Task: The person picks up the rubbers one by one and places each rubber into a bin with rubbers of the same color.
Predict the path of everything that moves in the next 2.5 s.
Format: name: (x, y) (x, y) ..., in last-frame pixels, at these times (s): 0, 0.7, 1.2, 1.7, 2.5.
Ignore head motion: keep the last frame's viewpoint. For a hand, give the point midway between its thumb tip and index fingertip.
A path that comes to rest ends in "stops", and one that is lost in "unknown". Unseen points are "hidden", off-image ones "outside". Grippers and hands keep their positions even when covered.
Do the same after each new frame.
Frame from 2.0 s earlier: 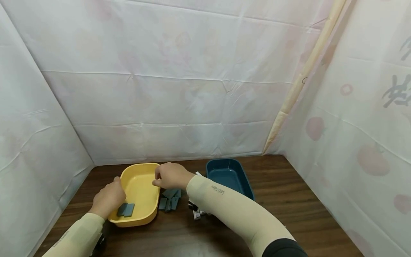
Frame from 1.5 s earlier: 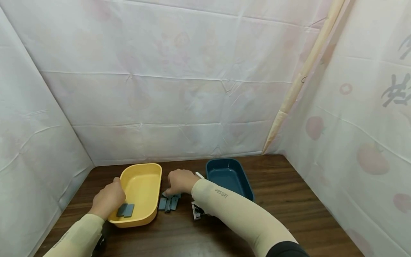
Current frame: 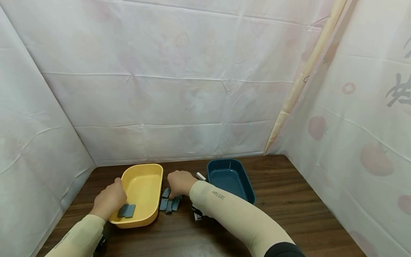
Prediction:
grey-green rubber: hidden hidden (151, 185) (139, 200) (135, 210)
right hand: (169, 196) (166, 189) (152, 188) (140, 205) (134, 215)

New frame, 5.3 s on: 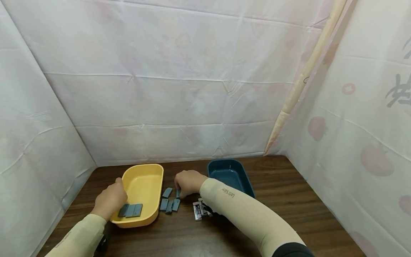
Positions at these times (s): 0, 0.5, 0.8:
grey-green rubber: (179, 193) (164, 182) (154, 185)
right hand: (178, 196) (162, 185) (152, 188)

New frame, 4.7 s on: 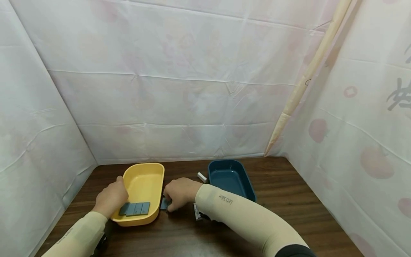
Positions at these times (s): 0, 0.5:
grey-green rubber: (170, 204) (162, 191)
right hand: (169, 208) (161, 195)

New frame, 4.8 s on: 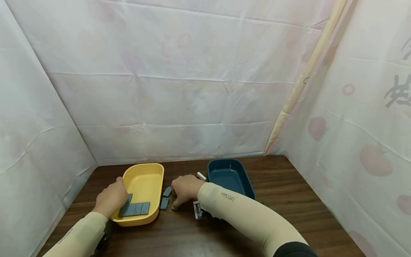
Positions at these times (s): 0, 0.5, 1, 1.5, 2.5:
grey-green rubber: (175, 205) (174, 205) (174, 204) (167, 192) (137, 195)
right hand: (173, 206) (172, 207) (173, 208) (168, 196) (136, 198)

